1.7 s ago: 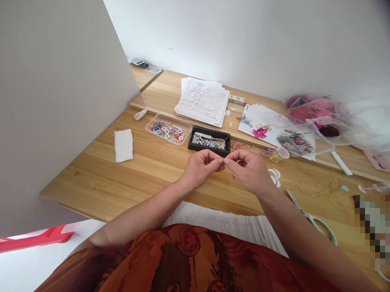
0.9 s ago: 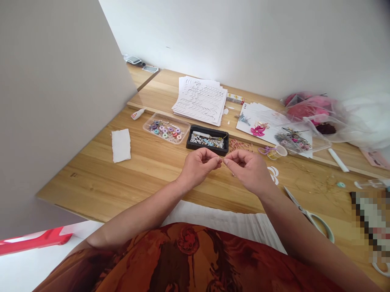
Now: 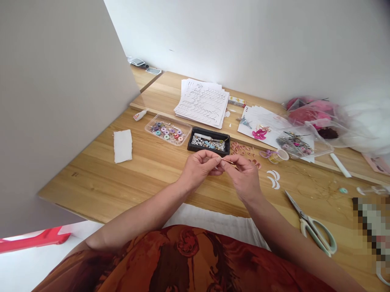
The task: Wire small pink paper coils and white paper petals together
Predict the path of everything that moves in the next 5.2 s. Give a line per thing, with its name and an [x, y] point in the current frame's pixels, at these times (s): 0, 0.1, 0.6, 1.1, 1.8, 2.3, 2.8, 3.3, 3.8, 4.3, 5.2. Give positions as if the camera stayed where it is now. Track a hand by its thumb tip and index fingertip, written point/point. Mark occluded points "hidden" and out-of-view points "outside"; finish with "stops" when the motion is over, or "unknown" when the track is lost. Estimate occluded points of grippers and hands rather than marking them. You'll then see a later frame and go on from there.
left hand: [225, 158]/[218, 161] [225, 158]/[219, 161] [218, 155]/[214, 157] [217, 156]/[214, 158] [222, 160]/[219, 163] [223, 160]/[219, 164] [223, 157]/[218, 161] [218, 156]/[215, 158] [222, 160]/[219, 163] [219, 155]/[215, 158] [223, 162]/[221, 165]
right hand: [221, 161]/[222, 162] [221, 161]/[222, 162] [215, 168]/[217, 170] [216, 171]/[216, 170] [229, 153]/[228, 154] [231, 155]/[230, 157] [224, 157]/[227, 158] [220, 170]/[216, 169] [228, 155]/[227, 157] [219, 160]/[222, 163] [229, 155]/[231, 158]

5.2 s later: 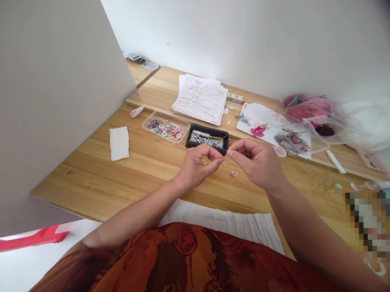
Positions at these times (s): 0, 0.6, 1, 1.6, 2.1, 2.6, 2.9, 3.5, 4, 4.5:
thin gold wire with white paper petals: [225, 159] [215, 156] [223, 158] [217, 157] [218, 160] [224, 157] [218, 156] [225, 160] [220, 158] [234, 166]
left hand: [222, 159]/[220, 162] [216, 151]/[212, 154] [220, 158]/[218, 161] [218, 152]/[214, 155] [216, 156]/[215, 160] [222, 157]/[218, 159] [217, 153]/[214, 156] [223, 159]/[220, 163] [223, 156]/[217, 160] [233, 162]/[227, 166]
right hand: [228, 152]/[230, 155] [215, 164]/[214, 164] [227, 161]/[225, 164] [215, 161]/[216, 166] [221, 169]/[218, 168] [225, 153]/[227, 156] [216, 162]/[218, 165] [230, 153]/[228, 156] [220, 160]/[223, 165] [233, 171]/[234, 165]

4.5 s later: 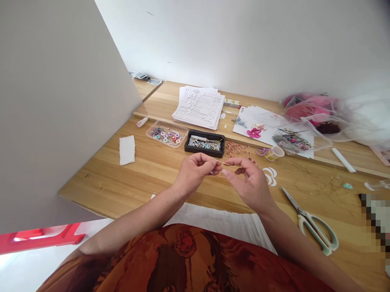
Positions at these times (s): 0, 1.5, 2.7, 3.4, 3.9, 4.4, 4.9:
thin gold wire with white paper petals: [222, 165] [235, 189] [226, 188] [227, 188] [228, 185] [230, 181] [231, 181]
left hand: [220, 160]/[216, 165] [243, 182]/[234, 186] [236, 178]/[228, 183] [234, 180]/[231, 185] [231, 175]/[229, 182] [227, 169]/[229, 176] [220, 164]/[220, 165]
right hand: [222, 169]/[224, 164] [242, 182]/[242, 187] [233, 193]/[234, 169] [228, 184]/[230, 177] [232, 176]/[233, 177] [235, 174]/[235, 176] [236, 173]/[236, 175]

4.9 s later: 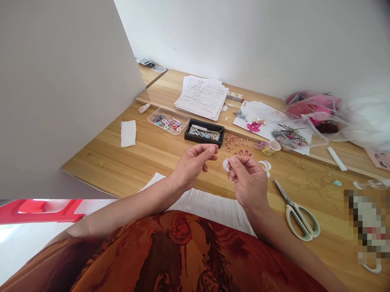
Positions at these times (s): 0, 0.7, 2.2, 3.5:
left hand: [217, 148]/[218, 150] [223, 152]/[224, 158] [231, 164]/[221, 171] [226, 164]/[223, 166]

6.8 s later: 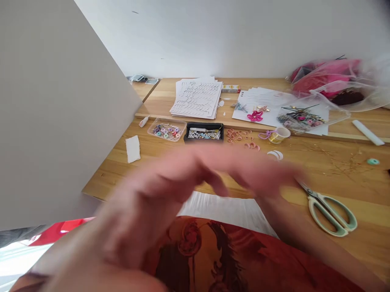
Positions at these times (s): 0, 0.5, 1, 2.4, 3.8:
right hand: [239, 150]/[240, 156] [236, 152]/[237, 157] [238, 148]/[239, 152] [230, 154]/[232, 160] [235, 153]/[235, 160]

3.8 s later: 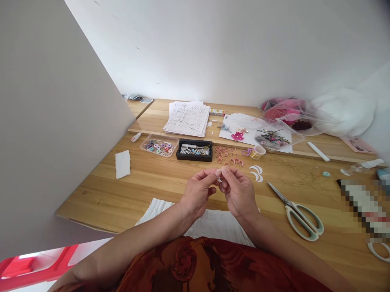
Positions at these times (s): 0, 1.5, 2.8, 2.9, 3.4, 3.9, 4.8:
thin gold wire with white paper petals: [220, 174] [210, 172] [210, 165] [210, 165] stops
left hand: [222, 171]/[220, 174] [210, 168]/[207, 172] [211, 163]/[206, 170] [211, 164]/[206, 171] [210, 166]/[210, 171] [215, 166]/[212, 170] [214, 167]/[210, 171]
right hand: [223, 168]/[223, 174] [219, 180]/[213, 180] [211, 168]/[213, 167] [211, 167]/[213, 167] [215, 164]/[215, 166] stops

